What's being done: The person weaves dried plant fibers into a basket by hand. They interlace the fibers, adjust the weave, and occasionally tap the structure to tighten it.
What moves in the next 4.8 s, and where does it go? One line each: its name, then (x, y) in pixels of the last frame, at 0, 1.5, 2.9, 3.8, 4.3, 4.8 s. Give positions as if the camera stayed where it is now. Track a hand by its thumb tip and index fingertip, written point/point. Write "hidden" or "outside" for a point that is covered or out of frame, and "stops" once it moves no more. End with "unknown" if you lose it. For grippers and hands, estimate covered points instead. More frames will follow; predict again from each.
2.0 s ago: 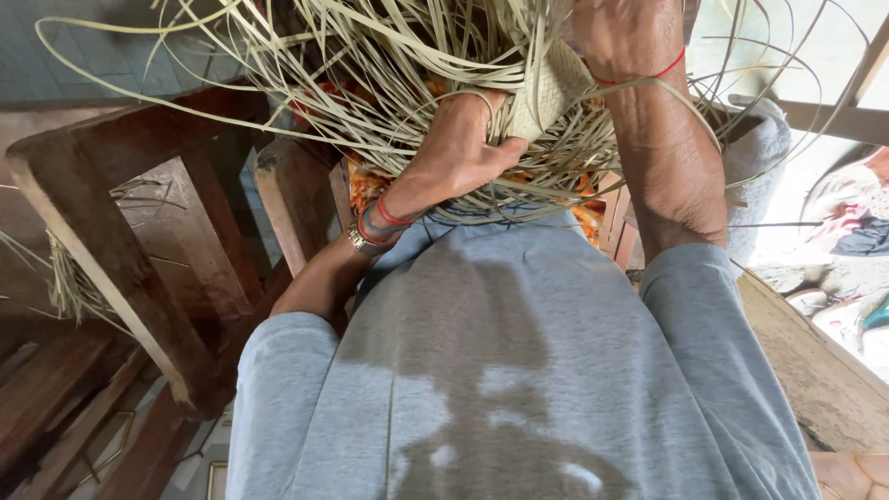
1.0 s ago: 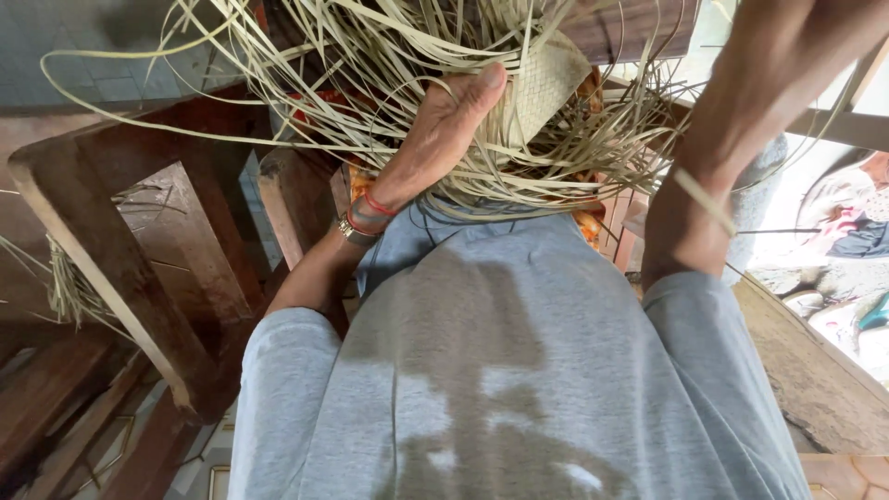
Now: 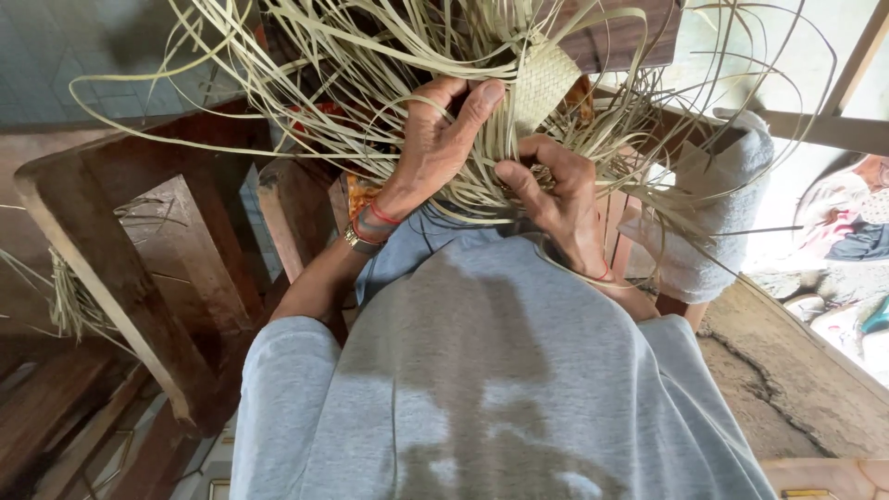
partly woven basket with loose fibers: (532, 86) (497, 99) (502, 108) (504, 101) (511, 105) (516, 111)
left hand: (495, 87)/(504, 96) (498, 34)/(513, 34) (489, 32)/(463, 77) (464, 110)/(462, 98) (485, 133)/(483, 129) (494, 132)/(491, 140)
right hand: (501, 166)/(507, 166) (527, 74)/(540, 21) (568, 93)/(571, 56) (593, 173)/(599, 145) (486, 151)/(506, 145) (583, 152)/(555, 135)

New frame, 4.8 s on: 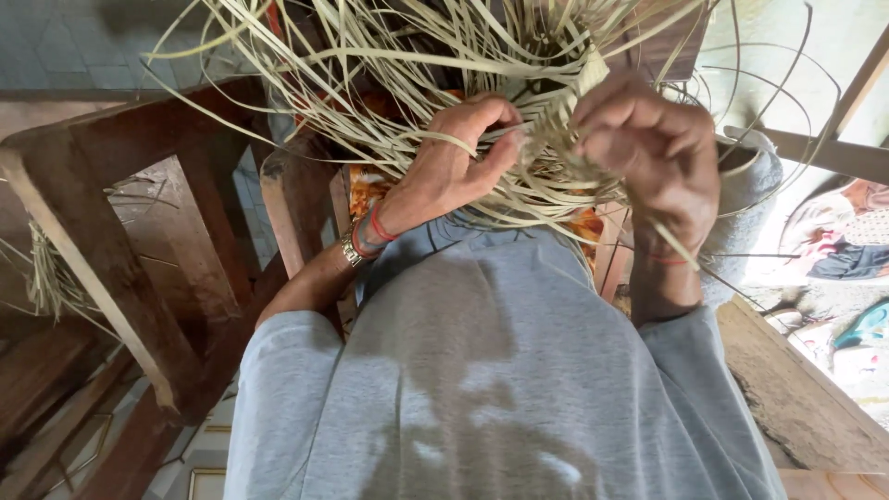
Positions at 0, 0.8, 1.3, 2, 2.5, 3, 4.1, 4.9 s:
partly woven basket with loose fibers: (549, 114) (535, 125) (537, 109) (524, 73) (539, 64) (552, 60) (540, 76) (543, 76)
left hand: (521, 134)/(516, 140) (522, 173)/(491, 172) (536, 160)/(516, 157) (492, 41)/(497, 71) (507, 54)/(505, 91) (523, 73)/(527, 82) (512, 85)/(513, 83) (502, 84)/(499, 91)
right hand: (618, 162)/(590, 141) (565, 16)/(556, 27) (660, 7)/outside (713, 183)/(699, 202) (626, 155)/(617, 150) (538, 165)/(543, 182) (599, 96)/(595, 100) (634, 92)/(656, 76)

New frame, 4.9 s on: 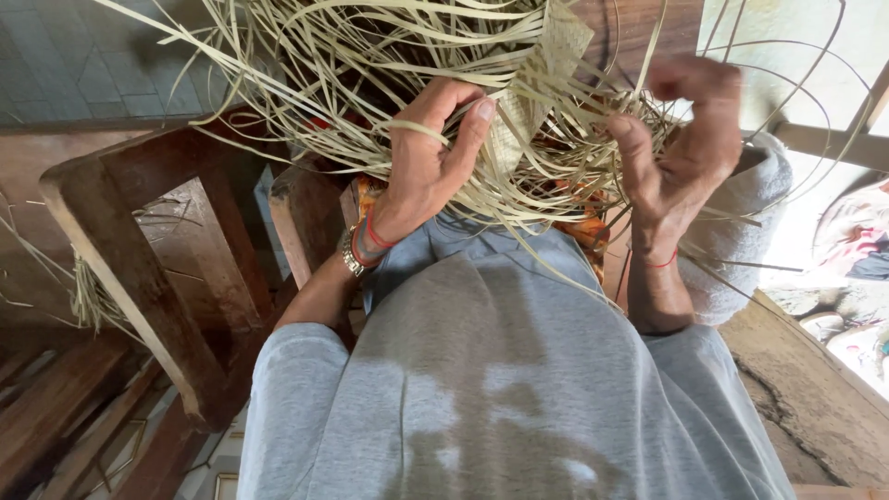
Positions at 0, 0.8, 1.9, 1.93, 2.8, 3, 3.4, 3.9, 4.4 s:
partly woven basket with loose fibers: (528, 94) (492, 92) (461, 110) (463, 108) (489, 90) (494, 90) (492, 96) (516, 119) (528, 117)
left hand: (487, 104)/(487, 110) (439, 87)/(448, 94) (424, 93)/(433, 104) (425, 93)/(433, 104) (478, 84)/(449, 75) (482, 93)/(460, 81) (509, 96)/(470, 86) (518, 113)/(512, 114) (531, 143)/(511, 141)
right hand: (618, 106)/(641, 88) (523, 174)/(543, 192) (545, 97)/(538, 69) (544, 97)/(535, 76) (530, 116)/(530, 114) (496, 111)/(517, 83) (517, 122)/(538, 122) (556, 26)/(533, 57) outside/(527, 9)

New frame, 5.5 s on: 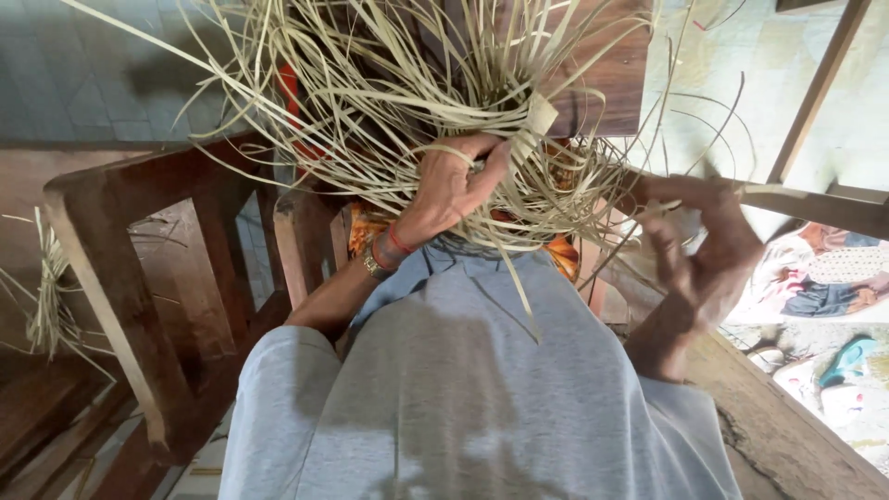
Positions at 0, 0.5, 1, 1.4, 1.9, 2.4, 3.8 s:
partly woven basket with loose fibers: (521, 136) (525, 151) (516, 110) (564, 71) outside (540, 33) (461, 100)
left hand: (507, 153)/(515, 150) (509, 182)/(493, 206) (481, 133)/(478, 148) (509, 81)/(500, 112) (512, 53)/(521, 4) (445, 194)/(426, 179) (452, 135)/(398, 57)

